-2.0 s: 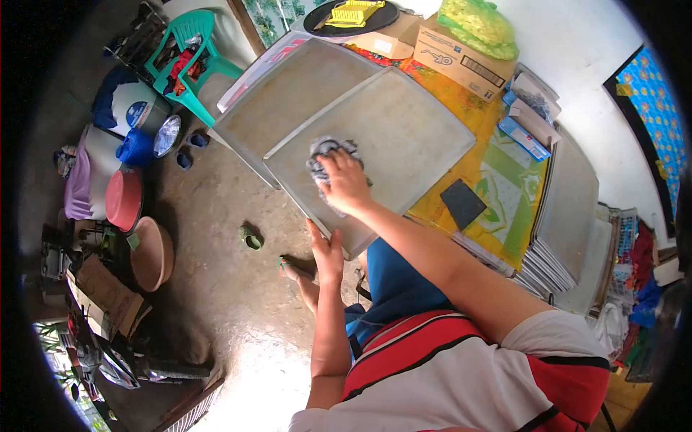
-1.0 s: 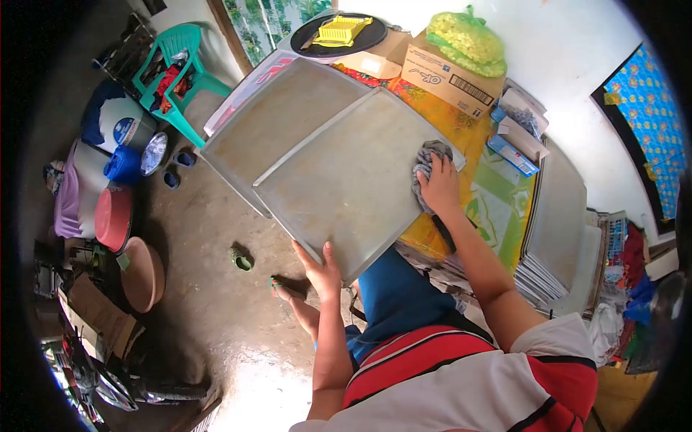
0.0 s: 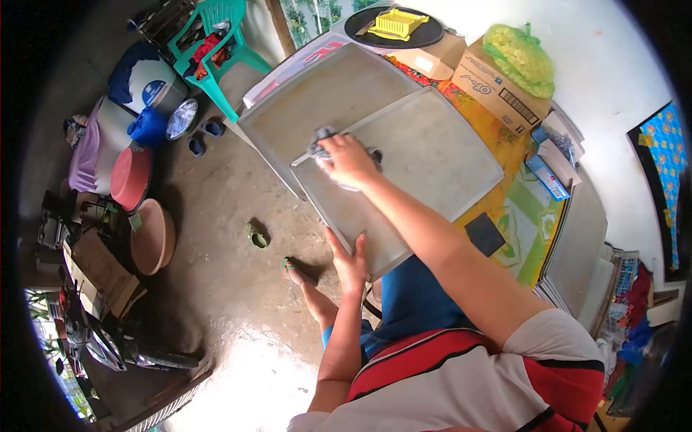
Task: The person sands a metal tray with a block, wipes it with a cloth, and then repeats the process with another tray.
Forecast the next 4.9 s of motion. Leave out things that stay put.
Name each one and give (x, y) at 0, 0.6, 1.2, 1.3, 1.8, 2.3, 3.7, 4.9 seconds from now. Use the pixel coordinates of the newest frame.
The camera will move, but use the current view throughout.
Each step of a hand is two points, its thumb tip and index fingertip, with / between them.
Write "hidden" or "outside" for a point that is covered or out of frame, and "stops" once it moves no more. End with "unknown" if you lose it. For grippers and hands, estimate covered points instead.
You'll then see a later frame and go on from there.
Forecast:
gray cloth: (330, 151) (319, 172) (283, 234) (278, 254) (421, 128) (418, 106) (404, 134) (452, 226)
left hand: (362, 237)/(326, 226) (342, 254)/(341, 244) (363, 259)/(355, 242) (360, 259)/(361, 254) (353, 234)/(327, 217) (353, 237)/(327, 217) (344, 221)/(334, 217) (343, 220)/(329, 216)
right hand: (322, 160)/(324, 144) (315, 169)/(322, 138) (294, 233)/(277, 226) (287, 246)/(268, 239) (420, 114)/(435, 98) (414, 100)/(424, 87) (385, 125)/(383, 115) (453, 202)/(459, 195)

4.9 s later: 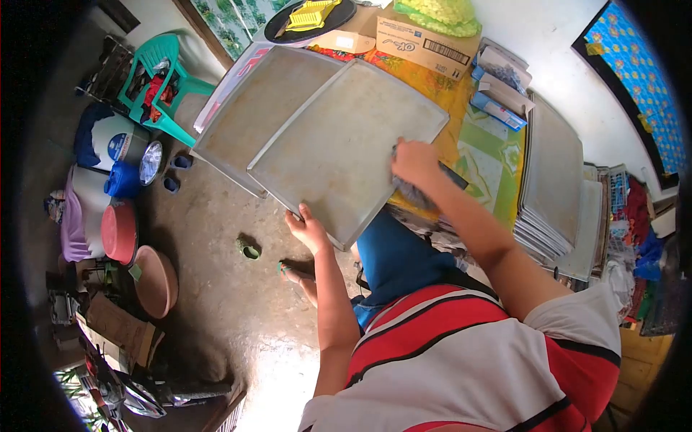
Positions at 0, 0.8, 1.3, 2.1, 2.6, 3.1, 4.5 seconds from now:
metal baking tray: (348, 148) (344, 151) (351, 145) (349, 149) (347, 131) (292, 97) (247, 104)
gray cloth: (404, 181) (411, 123) (306, 183) (382, 135) (479, 102) (396, 104) (301, 141)
left hand: (301, 206)/(290, 206) (329, 246)/(316, 233) (338, 249)/(329, 235) (367, 239)/(370, 212) (313, 217)/(329, 183) (201, 131)/(226, 94) (182, 120)/(176, 141)
right hand: (398, 159)/(404, 151) (414, 91)/(425, 85) (308, 214)/(293, 198) (400, 131)/(392, 100) (502, 111)/(506, 85) (402, 117)/(421, 68) (303, 130)/(322, 122)

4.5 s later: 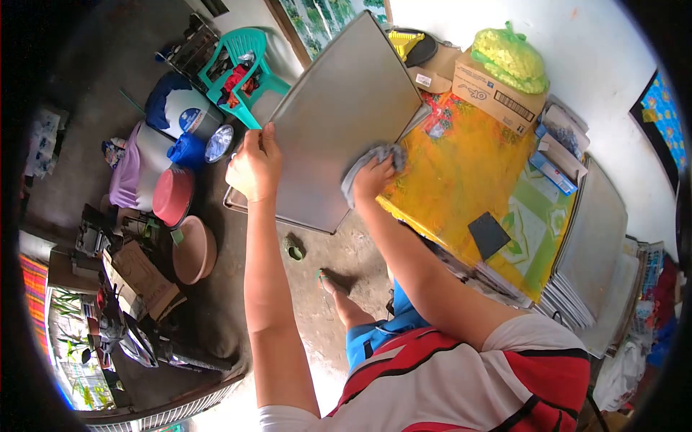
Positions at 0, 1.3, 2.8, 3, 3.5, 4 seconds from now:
metal baking tray: (330, 127) (334, 121) (343, 129) (346, 124) (361, 118) (357, 127)
gray cloth: (370, 167) (408, 69) (346, 255) (399, 175) (366, 152) (321, 215)
left hand: (270, 126)/(260, 141) (276, 119)/(266, 132) (288, 108)/(274, 123) (287, 107)/(275, 121) (315, 89)/(298, 103) (316, 93)/(302, 104)
right hand: (374, 157)/(392, 154) (388, 66)/(413, 53) (334, 236)/(331, 234) (408, 166)/(403, 157) (333, 167)/(352, 153) (314, 246)/(303, 239)

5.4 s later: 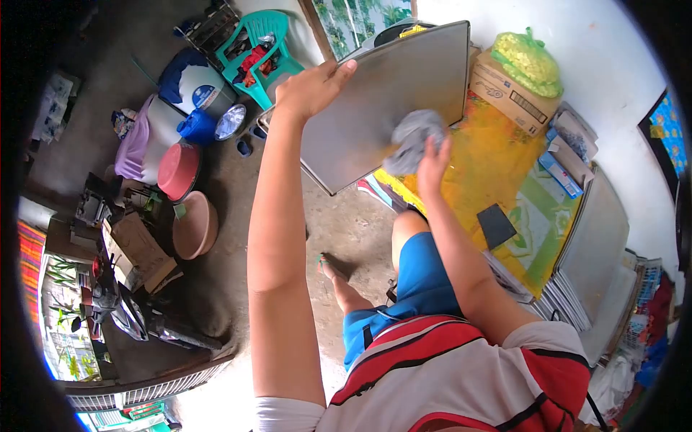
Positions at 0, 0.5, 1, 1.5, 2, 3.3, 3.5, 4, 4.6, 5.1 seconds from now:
metal baking tray: (378, 108) (383, 105) (379, 105) (378, 103) (380, 108) (367, 102) (363, 104) (358, 105) (359, 116) (393, 146)
gray cloth: (414, 140) (369, 101) (350, 214) (318, 141) (370, 90) (391, 142) (386, 146) (331, 214) (356, 231) (397, 189)
left hand: (355, 66)/(336, 71) (344, 62)/(330, 77) (331, 70)/(321, 81) (355, 57)/(334, 64) (345, 65)/(329, 82) (328, 71)/(312, 81) (317, 80)/(304, 90) (308, 83)/(294, 93) (323, 135)/(306, 127) (362, 191)/(367, 190)
right hand: (428, 136)/(441, 124) (330, 117)/(339, 91) (360, 219)/(346, 212) (285, 168)/(271, 150) (360, 95)/(354, 74) (401, 140)/(418, 138) (394, 145)/(412, 138) (337, 214)/(348, 201) (361, 208)/(363, 203) (416, 146)/(412, 134)

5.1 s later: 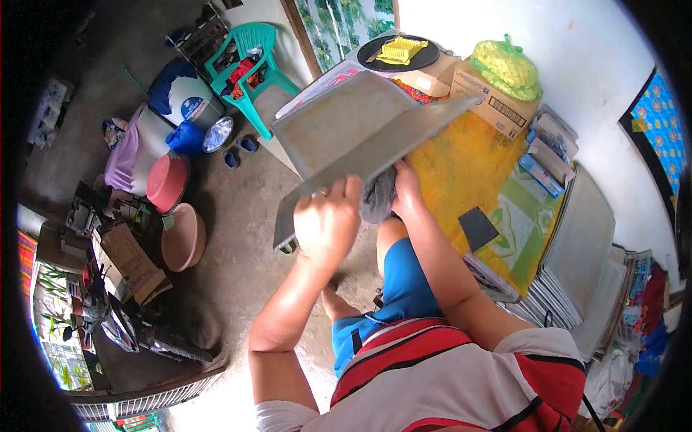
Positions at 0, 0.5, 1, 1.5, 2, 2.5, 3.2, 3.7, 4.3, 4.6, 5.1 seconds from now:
metal baking tray: (373, 153) (375, 146) (352, 127) (352, 120) (341, 133) (347, 126) stops
gray cloth: (377, 194) (382, 196) (397, 202) (404, 163) (402, 115) (315, 167) (392, 155) (438, 156) stops
metal baking tray: (581, 240) (581, 240) (581, 240) (581, 240) (581, 240) (581, 240) (581, 240) (581, 240) (577, 244) (576, 244) (572, 255)
left hand: (342, 195)/(346, 193) (361, 185)/(364, 176) (355, 161)/(354, 154) (328, 145)/(304, 134) (312, 172)/(300, 165) (289, 163)/(309, 171) (383, 152)/(398, 148) (476, 145)/(455, 127) (567, 255)/(553, 244) (566, 257)/(559, 248) (565, 259)/(562, 257)
right hand: (395, 153)/(391, 142) (391, 155)/(385, 149) (413, 176)/(410, 167) (424, 135)/(421, 131) (395, 94)/(408, 86) (322, 183)/(311, 177) (396, 159)/(401, 140) (579, 212)/(577, 216) (598, 283)/(595, 293) (596, 283)/(592, 293) (590, 295)/(581, 299)

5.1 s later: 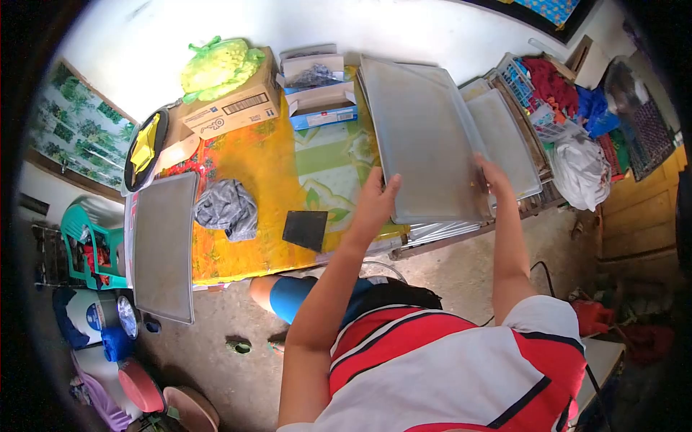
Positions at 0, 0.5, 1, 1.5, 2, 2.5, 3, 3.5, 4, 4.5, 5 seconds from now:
gray cloth: (227, 208) (227, 208) (231, 186) (236, 166) (244, 151) stops
metal baking tray: (424, 143) (328, 143) (201, 268) (215, 281) (233, 261) (232, 263) (234, 274) (236, 267) (235, 267) (231, 270) (232, 264)
black sanding block: (305, 229) (305, 229) (305, 229) (305, 229) (305, 229) (298, 215) (242, 195) (226, 279) (270, 168) (252, 201) (237, 276)
left hand: (397, 177)/(397, 174) (236, 301)/(251, 251) (176, 366)/(174, 341) (190, 373)/(189, 349) (186, 334)/(191, 316) (238, 336)/(226, 334) (250, 347)/(230, 343) (247, 342)/(228, 339) (260, 351)/(242, 344) stops
right hand: (477, 154)/(474, 162) (408, 170)/(392, 171) (269, 228)/(269, 214) (237, 167)/(241, 149) (293, 229)/(297, 198) (289, 217)/(295, 192) (234, 204)/(243, 179) (224, 285)/(221, 261) (263, 180)/(273, 147) (249, 214)/(254, 182) (241, 288)/(233, 259)

